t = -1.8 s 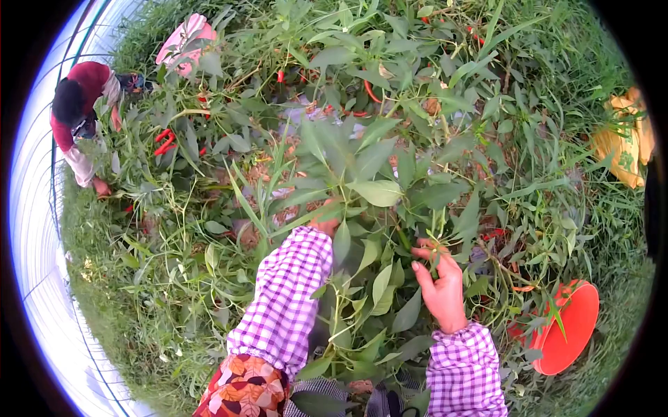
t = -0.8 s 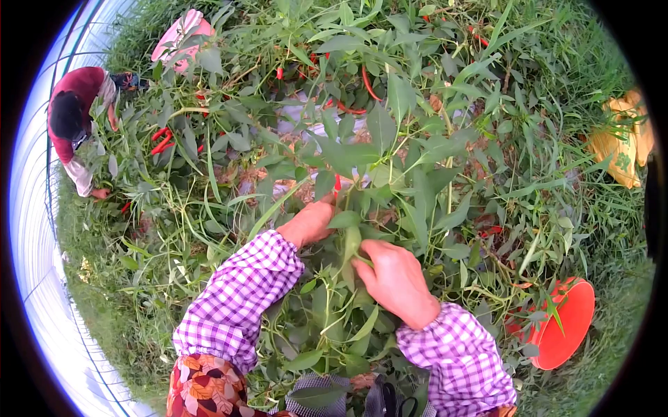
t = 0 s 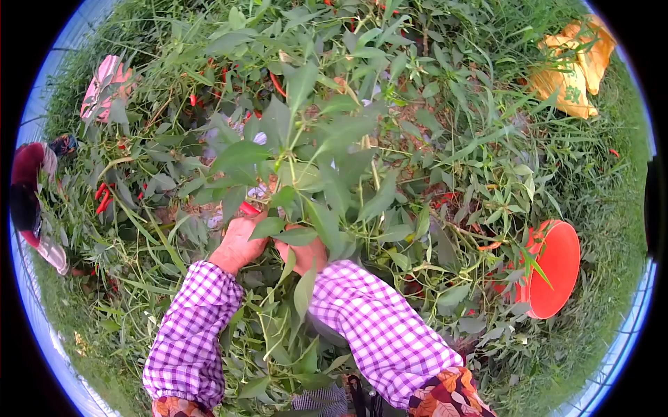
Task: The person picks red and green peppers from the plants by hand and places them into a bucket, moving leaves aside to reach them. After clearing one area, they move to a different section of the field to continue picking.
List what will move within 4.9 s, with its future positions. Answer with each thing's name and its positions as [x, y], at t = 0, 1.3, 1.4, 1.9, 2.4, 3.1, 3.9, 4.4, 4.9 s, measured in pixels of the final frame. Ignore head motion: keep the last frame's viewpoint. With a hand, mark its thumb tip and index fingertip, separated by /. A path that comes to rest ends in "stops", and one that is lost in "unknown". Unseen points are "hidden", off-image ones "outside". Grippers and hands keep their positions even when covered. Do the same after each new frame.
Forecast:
leafy pepper plant: [303, 188] [514, 295] [514, 295] [408, 268] [407, 275] [382, 263] [375, 277] [382, 281] [385, 272]
red pepper with green stem: [249, 210] [531, 399] [569, 354] hidden hidden hidden hidden hidden hidden
red pepper: hidden [546, 332] [583, 321] hidden hidden hidden hidden hidden hidden
long red pepper: hidden hidden hidden hidden hidden [404, 311] hidden hidden [561, 334]
left hand: [265, 234]/[269, 228] outside [572, 383]/[588, 370] [410, 336]/[415, 321] [418, 331]/[427, 319] [380, 342]/[379, 329] [376, 352]/[373, 342] [381, 342]/[386, 330] [376, 336]/[377, 331]
right hand: [276, 239]/[282, 236] [506, 380]/[548, 351] [557, 333]/[576, 316] [511, 348]/[513, 340] [421, 336]/[430, 310] [354, 369]/[367, 351] [372, 289]/[370, 284] [407, 315]/[405, 308] [566, 345]/[571, 342]

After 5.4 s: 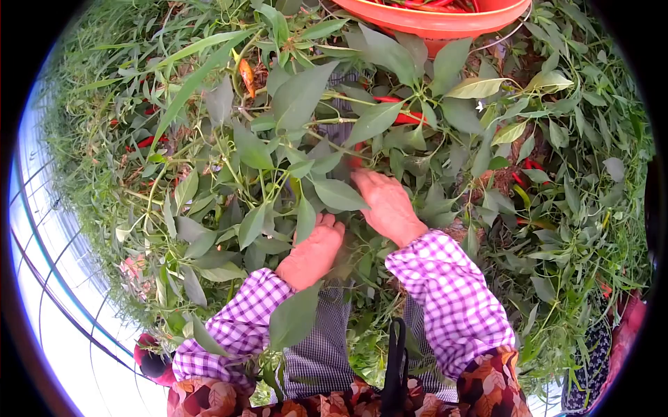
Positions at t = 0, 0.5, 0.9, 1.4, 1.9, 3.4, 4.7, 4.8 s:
leafy pepper plant: [273, 188] [260, 173] [257, 173] [266, 192] [275, 198] [271, 190] [287, 187] [284, 185]
left hand: [327, 238]/[331, 229] [370, 176]/[360, 163] [374, 187]/[372, 176] [376, 192]/[376, 199] [370, 207]/[364, 204] [375, 238]/[371, 226] [368, 173]/[361, 158] [368, 177]/[363, 164]
right hand: [358, 198]/[357, 177] [382, 222]/[384, 215] [384, 165]/[377, 166] [368, 180]/[372, 185] [385, 184]/[383, 170] [387, 187]/[383, 173] [428, 159]/[422, 156] [382, 201]/[379, 190]

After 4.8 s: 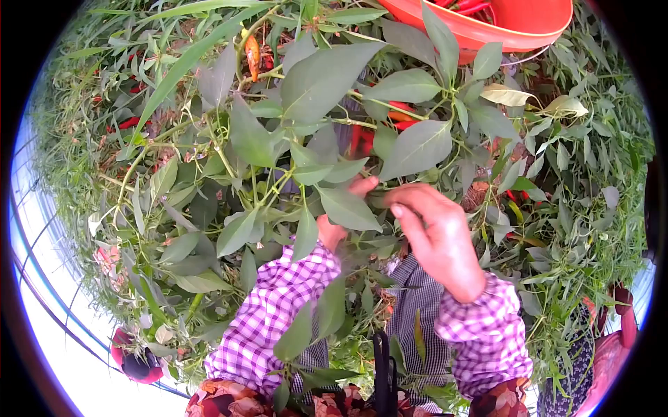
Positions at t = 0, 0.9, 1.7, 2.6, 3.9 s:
leafy pepper plant: [277, 182] [263, 190] [258, 182] [266, 181] [268, 192]
red pepper: hidden [356, 167] [388, 166] hidden [344, 265]
left hand: [370, 182]/[365, 167] [355, 199]/[359, 194] [354, 200]/[354, 188] [411, 215]/[403, 211] [371, 217]/[364, 199]
right hand: [397, 213]/[394, 201] [374, 178]/[380, 171] [416, 180]/[420, 175] [423, 206]/[424, 194] [386, 199]/[378, 191]

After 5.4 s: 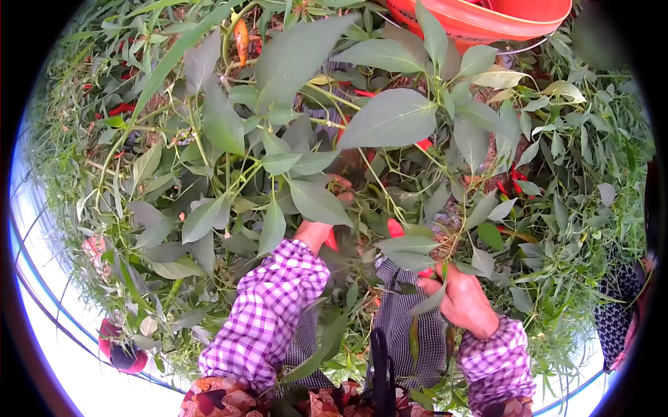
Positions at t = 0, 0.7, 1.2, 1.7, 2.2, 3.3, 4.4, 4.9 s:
leafy pepper plant: [250, 172] [268, 151] [281, 157] [291, 166] [280, 161] [280, 183] [302, 171] [304, 176]
red pepper: [331, 239] [326, 289] [392, 239] [348, 291] [346, 288] [328, 280] [368, 259] [361, 263]
red pepper: hidden hidden hidden [416, 190] [467, 283] hidden hidden hidden
orange-red pepper: hidden [386, 98] [386, 98] [386, 98] [386, 98] [417, 115] hidden hidden
pair of red peppers: hidden hidden hidden hidden hidden hidden [418, 175] [485, 213]
left hand: [353, 195]/[346, 182] [366, 217]/[367, 203] [428, 163]/[421, 160] [388, 232]/[387, 227] [374, 221]/[377, 215] [348, 227]/[351, 217] [401, 206]/[402, 202] [399, 217]/[396, 214]

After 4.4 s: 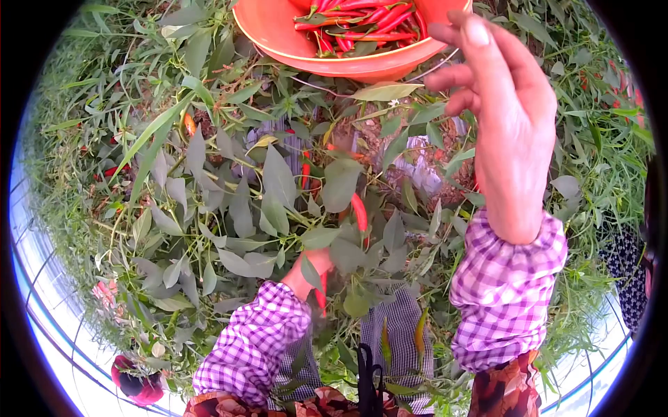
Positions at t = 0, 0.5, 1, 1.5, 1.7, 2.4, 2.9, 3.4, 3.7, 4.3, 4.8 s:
leafy pepper plant: [256, 224] [259, 228] [284, 226] [279, 226] [273, 223] [267, 220] [272, 220] [263, 211] [274, 204] [265, 198] [254, 212]
red pepper: [322, 292] [316, 295] [319, 295] [315, 303] [308, 301] hidden hidden hidden [307, 322] hidden hidden
pair of red peppers: [359, 212] [431, 237] [451, 240] [443, 261] [433, 278] hidden hidden hidden hidden hidden hidden
sprig of red peppers: [306, 175] [306, 175] [306, 175] [306, 175] [306, 175] [329, 182] [351, 188] [405, 258] [351, 312] [332, 319] hidden
left hand: [346, 242]/[348, 238] [346, 252]/[346, 249] [347, 265]/[350, 260] [340, 278]/[348, 275] [335, 281]/[341, 276] [318, 280]/[323, 272] [313, 275]/[317, 269] [325, 254]/[327, 242] [335, 270]/[337, 262] [314, 258]/[311, 252] [285, 264]/[291, 261]
right hand: [473, 27]/[445, 27] [388, 266]/[383, 256] [406, 257]/[401, 251] [404, 293]/[407, 285] [447, 259]/[451, 259] [304, 170]/[302, 153] [339, 161]/[342, 154] [392, 208]/[394, 204] [357, 270]/[358, 269] [335, 328]/[344, 323] [307, 44]/[325, 19]

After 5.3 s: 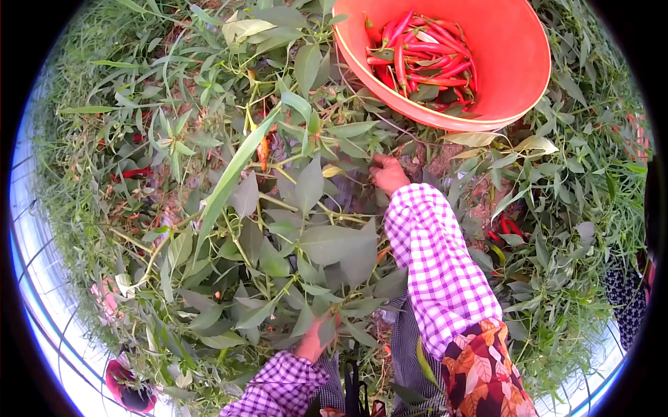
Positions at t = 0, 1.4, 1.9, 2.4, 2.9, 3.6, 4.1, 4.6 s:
leafy pepper plant: [297, 255] [298, 252] [314, 262] [319, 251] [301, 247] [296, 260] [299, 255] [304, 250]
red pepper: hidden hidden [339, 358] hidden hidden hidden hidden [315, 341]
left hand: [333, 313]/[333, 306] [326, 314]/[328, 311] [366, 313]/[373, 304] [362, 311]/[365, 295] [340, 278]/[338, 265] [331, 294]/[332, 289] [329, 292]/[332, 290] [350, 283]/[354, 284]
right hand: [371, 171]/[363, 159] [448, 223]/[442, 213] [400, 295]/[398, 287] [378, 318]/[377, 303] [515, 293]/[525, 280] [358, 174]/[356, 166] [370, 199]/[364, 187] [596, 123]/[618, 105]

